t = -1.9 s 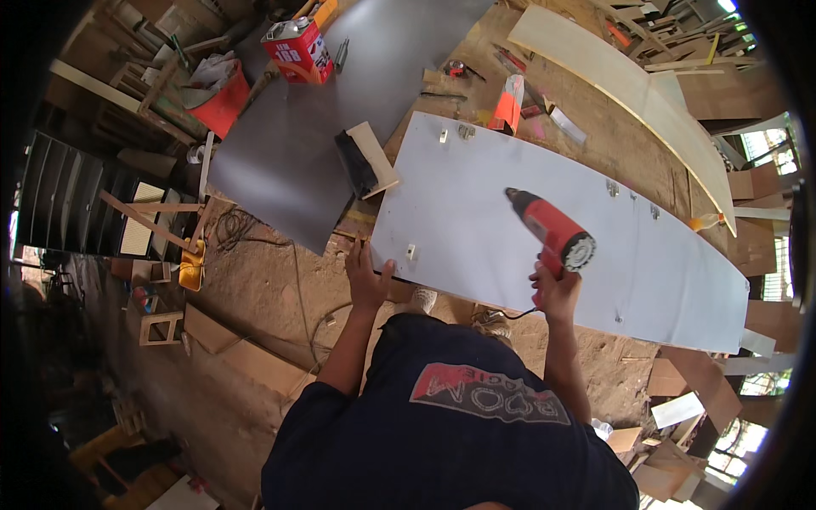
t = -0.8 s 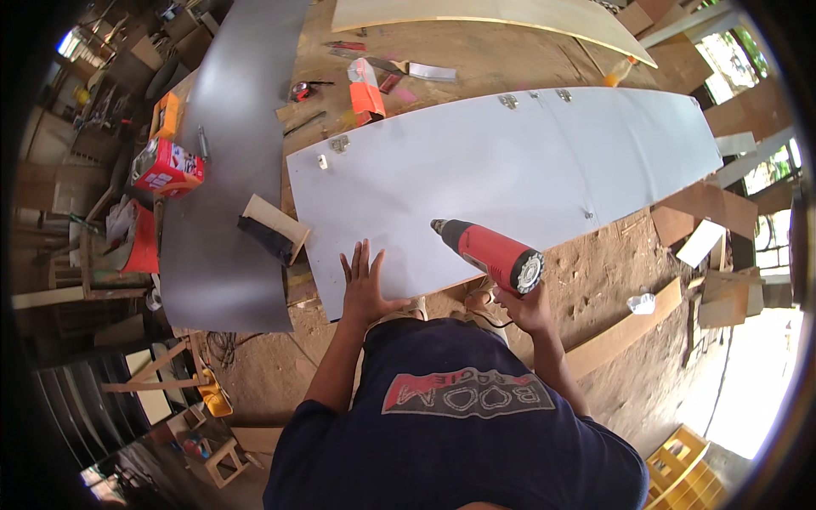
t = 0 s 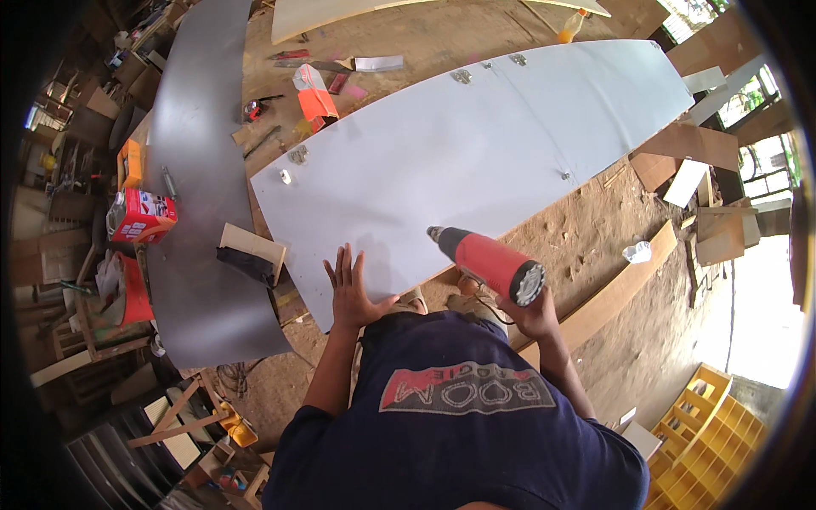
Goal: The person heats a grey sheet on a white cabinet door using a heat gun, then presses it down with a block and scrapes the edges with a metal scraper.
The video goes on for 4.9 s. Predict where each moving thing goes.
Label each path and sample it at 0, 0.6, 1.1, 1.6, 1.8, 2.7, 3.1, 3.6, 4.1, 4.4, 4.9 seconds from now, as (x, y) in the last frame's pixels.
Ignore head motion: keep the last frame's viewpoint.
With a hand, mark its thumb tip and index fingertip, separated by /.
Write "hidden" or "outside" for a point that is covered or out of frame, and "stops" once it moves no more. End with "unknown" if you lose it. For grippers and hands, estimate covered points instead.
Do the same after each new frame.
red and black heat gun: (491, 263) (513, 266) (560, 252) (516, 277) (562, 263) (559, 266) (541, 268) (543, 229) (548, 188) (553, 180) (536, 200)
right hand: (502, 298)/(502, 278) (517, 302)/(518, 284) (551, 290)/(551, 287) (520, 316)/(525, 294) (558, 299)/(559, 292) (562, 301)/(565, 293) (550, 305)/(554, 287) (559, 264)/(558, 240) (574, 212)/(566, 201) (581, 197)/(578, 194) (566, 213)/(562, 209)

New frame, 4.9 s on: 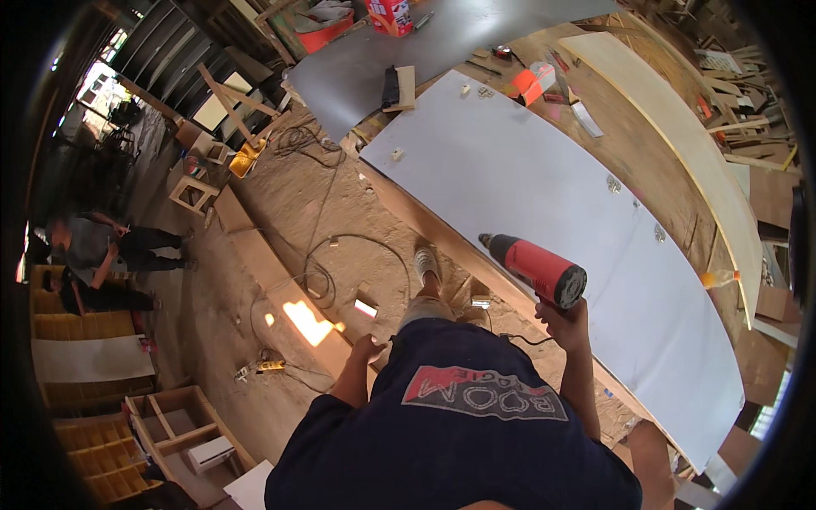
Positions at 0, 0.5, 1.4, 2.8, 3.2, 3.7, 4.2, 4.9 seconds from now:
red and black heat gun: (537, 268) (522, 237) (576, 274) (575, 303) (560, 304) (557, 293) (560, 276) (526, 242)
left hand: (388, 344)/(374, 338) (393, 332)/(379, 326) (397, 301)/(390, 295) (438, 214)/(441, 229) (440, 220)/(444, 233) (433, 221)/(440, 231) (418, 218)/(426, 223) (409, 201)/(418, 207)
right hand: (540, 306)/(541, 302) (521, 274)/(525, 267) (563, 311)/(566, 305) (555, 340)/(564, 327) (548, 340)/(556, 326) (548, 328)/(553, 319) (548, 313)/(553, 307) (518, 278)/(526, 265)

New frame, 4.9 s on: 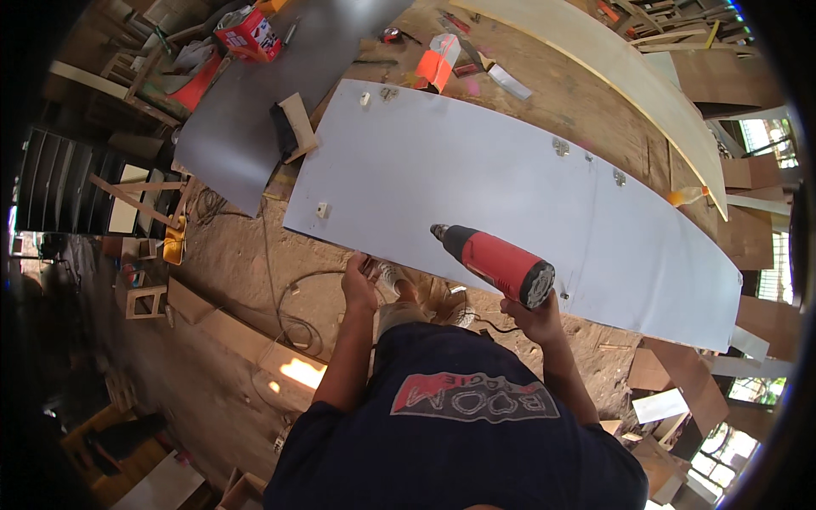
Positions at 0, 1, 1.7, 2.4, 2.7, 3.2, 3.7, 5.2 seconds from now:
red and black heat gun: (498, 263) (529, 285) (554, 293) (524, 281) (500, 264) (450, 238) (423, 236) (570, 274)
left hand: (355, 252)/(366, 250) (351, 242)/(360, 248) (362, 247)/(359, 246) (353, 249)/(361, 255) (345, 246)/(352, 254) (331, 245)/(342, 253) (310, 239)/(318, 245) (394, 295)/(381, 293)
right hand: (504, 304)/(506, 286) (532, 323)/(537, 298) (554, 333)/(560, 312) (534, 319)/(539, 296) (512, 300)/(514, 281) (467, 275)/(467, 258) (440, 271)/(440, 255) (581, 312)/(581, 305)

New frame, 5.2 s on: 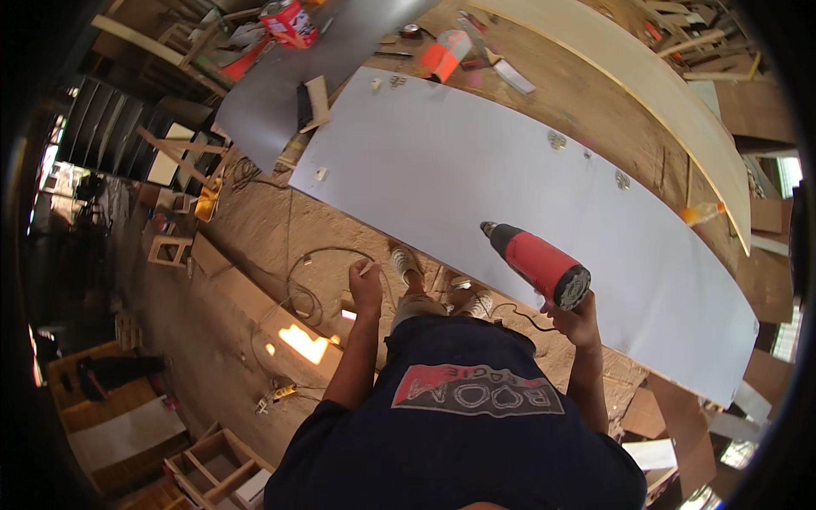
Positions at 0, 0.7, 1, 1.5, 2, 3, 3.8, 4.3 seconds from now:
red and black heat gun: (539, 263) (494, 234) (475, 235) (512, 243) (535, 265) (523, 237) (469, 218) (453, 196)
left hand: (374, 261)/(365, 259) (368, 255)/(360, 254) (364, 252)/(355, 252) (388, 242)/(376, 235) (395, 241)/(380, 228) (361, 232)/(374, 225) (336, 234)/(347, 227) (325, 229)/(335, 224)
right hand: (547, 307)/(548, 299) (515, 274)/(511, 271) (499, 271)/(494, 267) (528, 283)/(524, 280) (551, 304)/(546, 297) (534, 283)/(527, 276) (483, 258)/(482, 253) (462, 233)/(463, 231)

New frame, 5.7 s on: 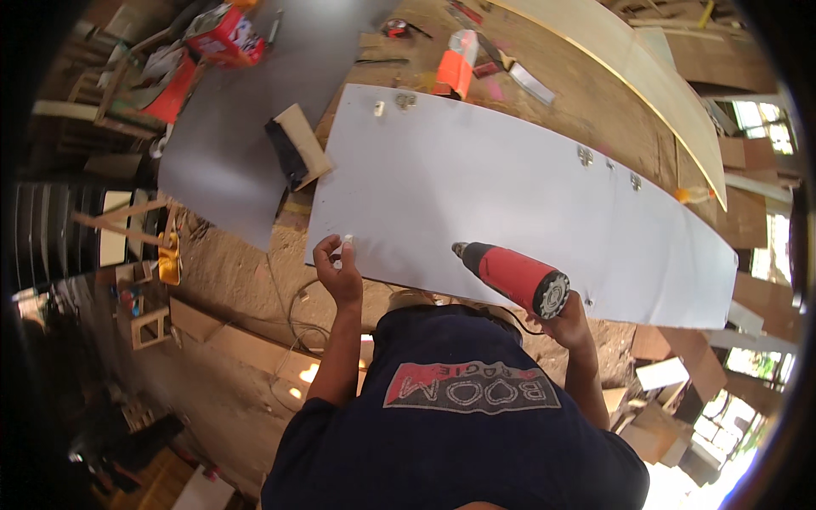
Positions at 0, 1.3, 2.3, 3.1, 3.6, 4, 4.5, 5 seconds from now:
red and black heat gun: (515, 277) (573, 297) (559, 318) (534, 311) (533, 323) (542, 356) (522, 365) (512, 359)
left hand: (344, 246)/(336, 239) (481, 163)/(477, 141) (502, 133)/(497, 109) (452, 182)/(450, 169) (423, 265)/(426, 245) (431, 285)/(443, 253) (440, 279)/(452, 251) (445, 280)/(457, 251)
right hand: (536, 310)/(531, 301) (570, 330)/(569, 330) (543, 352)/(544, 350) (530, 349)/(526, 350) (523, 363)/(521, 362) (526, 384)/(524, 385) (507, 391)/(507, 386) (498, 385)/(502, 376)

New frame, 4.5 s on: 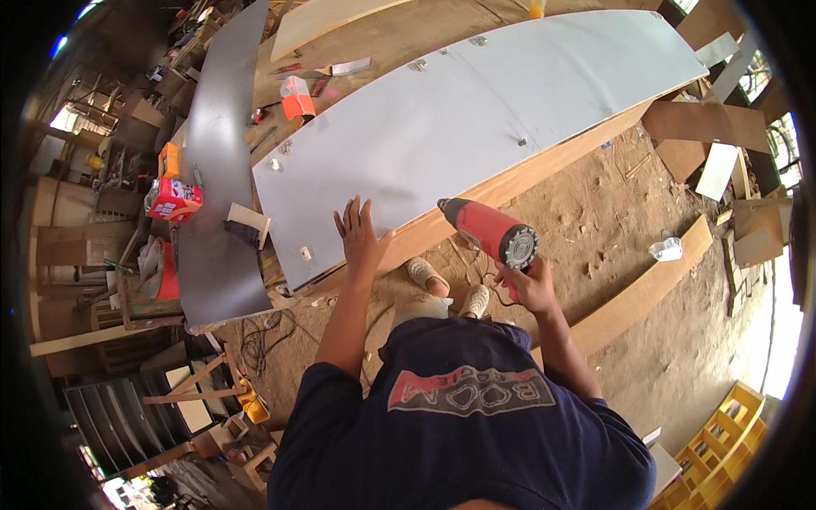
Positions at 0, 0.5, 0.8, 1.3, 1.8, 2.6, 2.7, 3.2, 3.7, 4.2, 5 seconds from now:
red and black heat gun: (490, 231) (469, 231) (456, 236) (456, 238) (453, 236) (402, 239) (394, 241) (398, 245) (426, 236) (463, 233) (470, 224)
left hand: (390, 232)/(368, 202) (393, 230)/(369, 198) (391, 232)/(364, 206) (356, 282)/(330, 269) (319, 289)/(297, 282) (264, 226)/(247, 227) (264, 218)/(244, 224) (267, 213)/(236, 223) (263, 225)/(236, 221) (315, 218)/(297, 202) (368, 244)/(363, 237)
right hand: (500, 266)/(500, 263) (482, 265)/(482, 256) (477, 269)/(476, 260) (478, 270)/(474, 263) (467, 270)/(466, 267) (402, 275)/(406, 277) (393, 276)/(398, 279) (392, 277)/(398, 278) (423, 274)/(427, 270) (472, 273)/(473, 262) (483, 262)/(483, 250)

